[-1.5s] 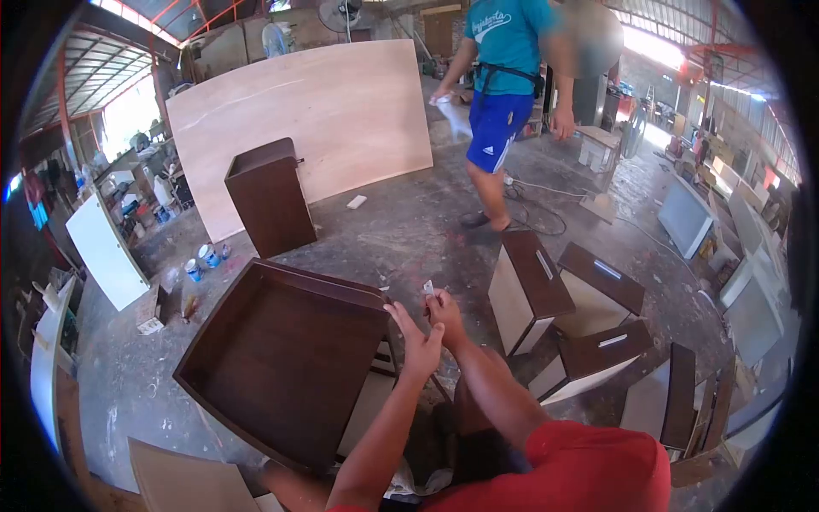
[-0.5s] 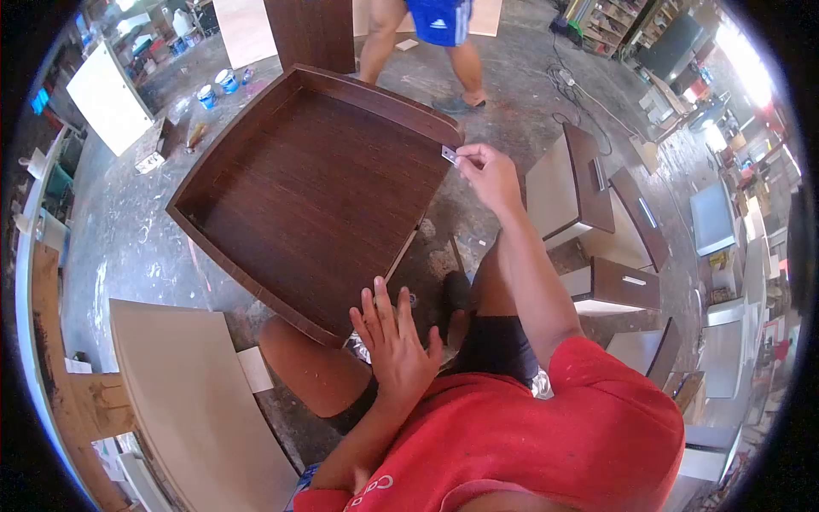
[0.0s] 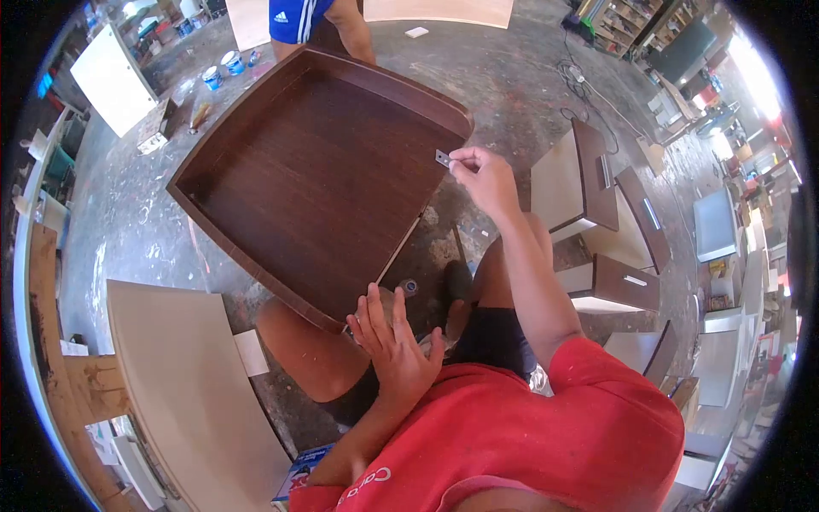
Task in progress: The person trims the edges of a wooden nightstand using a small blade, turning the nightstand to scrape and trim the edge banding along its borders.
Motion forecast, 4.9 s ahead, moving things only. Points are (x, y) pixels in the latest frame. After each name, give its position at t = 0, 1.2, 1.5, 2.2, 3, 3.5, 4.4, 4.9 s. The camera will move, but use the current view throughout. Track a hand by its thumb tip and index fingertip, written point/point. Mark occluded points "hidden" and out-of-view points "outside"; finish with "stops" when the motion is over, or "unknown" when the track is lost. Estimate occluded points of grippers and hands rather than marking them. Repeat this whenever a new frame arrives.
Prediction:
dark brown wooden nightstand: (322, 182) (323, 197) (324, 199) (324, 206) (328, 188) (320, 178) (316, 188) (320, 183)
small metal blade: (444, 159) (350, 295) (352, 308) (388, 280) (390, 264) (391, 253) (171, 182) (171, 186)
left hand: (436, 330)/(396, 291) (276, 273)/(287, 268) (273, 271)/(284, 266) (327, 300)/(315, 286) (379, 330)/(370, 325) (337, 310)/(280, 302) (350, 325)/(278, 303) (338, 332)/(284, 304)
right hand: (454, 166)/(454, 159) (364, 302)/(364, 293) (358, 314)/(361, 303) (401, 289)/(393, 274) (436, 306)/(436, 306) (397, 249)/(393, 245) (175, 183)/(177, 175) (174, 187)/(176, 181)

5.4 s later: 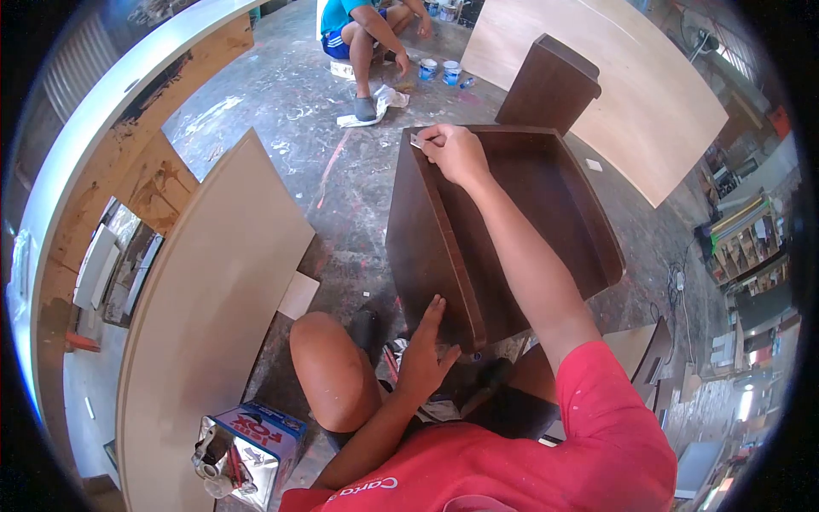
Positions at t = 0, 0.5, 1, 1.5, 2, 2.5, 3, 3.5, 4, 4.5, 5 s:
small metal blade: (417, 141) (439, 192) (460, 253) (479, 311) (481, 336) (480, 342) (483, 350) (495, 321) (421, 139) (422, 136) (409, 129)
left hand: (457, 348)/(440, 300) (455, 350)/(440, 301) (449, 346)/(439, 299) (451, 349)/(436, 302) (451, 348)/(437, 301) (450, 348)/(435, 301) (450, 347)/(436, 301) (478, 357)/(439, 303) (486, 343)/(441, 289) (485, 351)/(442, 289) (486, 353)/(441, 290)
right hand: (421, 145)/(423, 141) (446, 197)/(444, 189) (472, 259)/(466, 248) (492, 317)/(487, 303) (491, 343)/(492, 335) (491, 349)/(491, 340) (496, 362)/(489, 353) (504, 325)/(505, 319) (425, 140)/(426, 133) (414, 129)/(419, 125) (410, 131)/(413, 128)

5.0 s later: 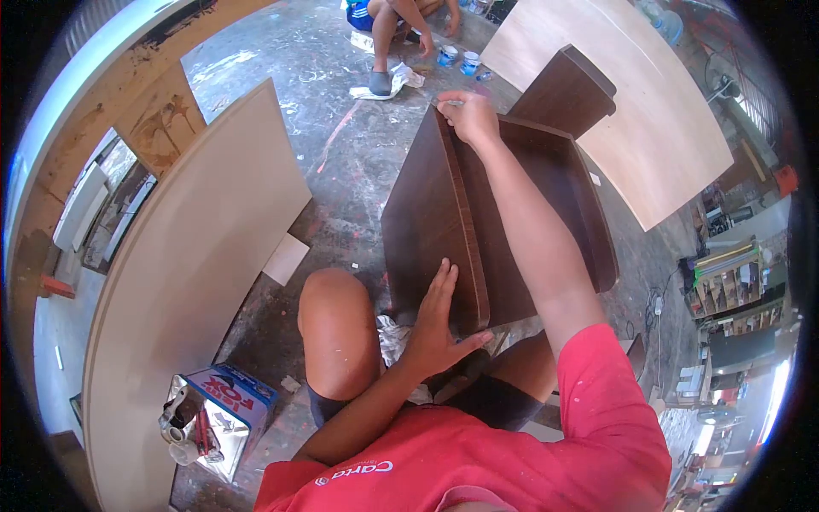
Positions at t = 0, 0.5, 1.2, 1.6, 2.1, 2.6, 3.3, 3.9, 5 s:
small metal blade: (436, 105) (436, 110) (460, 206) (475, 271) (479, 315) (475, 329) (471, 336) (493, 351) (427, 98)
left hand: (487, 335)/(451, 265) (487, 337)/(453, 266) (477, 341)/(450, 274) (472, 340)/(448, 284) (468, 339)/(450, 284) (465, 339)/(466, 323) (460, 340)/(460, 334) (474, 363)/(466, 311) (488, 291)/(448, 224)
right hand: (437, 107)/(440, 104) (440, 114)/(439, 108) (470, 213)/(464, 202) (486, 279)/(480, 264) (490, 327)/(489, 314) (489, 337)/(486, 331) (477, 342)/(483, 337) (496, 354)/(503, 350) (435, 96)/(437, 96)

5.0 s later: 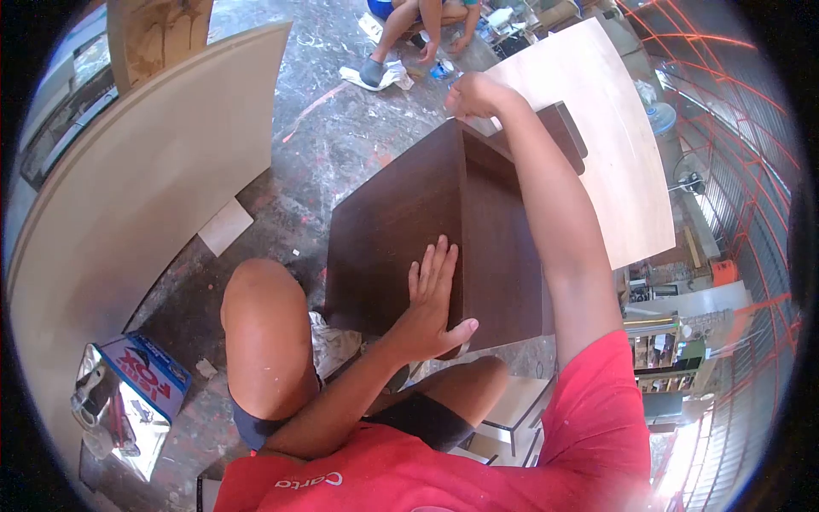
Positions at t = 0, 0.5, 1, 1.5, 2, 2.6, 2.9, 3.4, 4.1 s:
small metal blade: (449, 110) (447, 115) hidden hidden hidden hidden hidden hidden (438, 384)
left hand: (471, 322)/(449, 247) (473, 315)/(450, 245) (422, 265)/(412, 233) (400, 263)/(397, 239) (390, 271)/(391, 250) (403, 286)/(407, 264) (415, 293)/(415, 269) (432, 316)/(434, 299) (441, 332)/(437, 306)
right hand: (459, 113)/(459, 113) (458, 107)/(464, 113) (460, 121)/(459, 120) (463, 185)/(464, 180) (468, 291)/(465, 285) (462, 342)/(463, 336) (461, 340)/(460, 332) (459, 347)/(459, 339) (448, 396)/(448, 386)

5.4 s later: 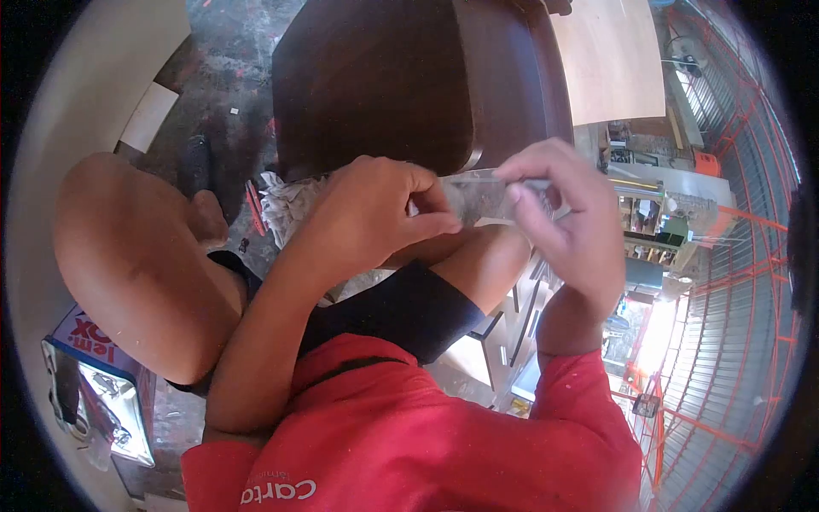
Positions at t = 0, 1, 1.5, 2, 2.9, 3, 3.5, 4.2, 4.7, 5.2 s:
small metal blade: (471, 178) (449, 87) (453, 122) (449, 126) (446, 129) (445, 125) (445, 126) (449, 143) (446, 148) (438, 162)
left hand: (447, 226)/(436, 210) (422, 100)/(420, 86) (422, 126)/(422, 113) (422, 131)/(422, 113) (419, 136)/(419, 123) (418, 133)/(417, 124) (418, 135)/(417, 123) (423, 151)/(419, 136) (421, 150)/(418, 136) (414, 154)/(413, 138)
right hand: (518, 190)/(513, 174) (474, 71)/(482, 62) (479, 118)/(486, 106) (477, 126)/(483, 112) (472, 120)/(476, 108) (472, 112)/(477, 101) (471, 118)/(480, 106) (476, 137)/(484, 123) (478, 154)/(483, 138) (457, 185)/(465, 176)

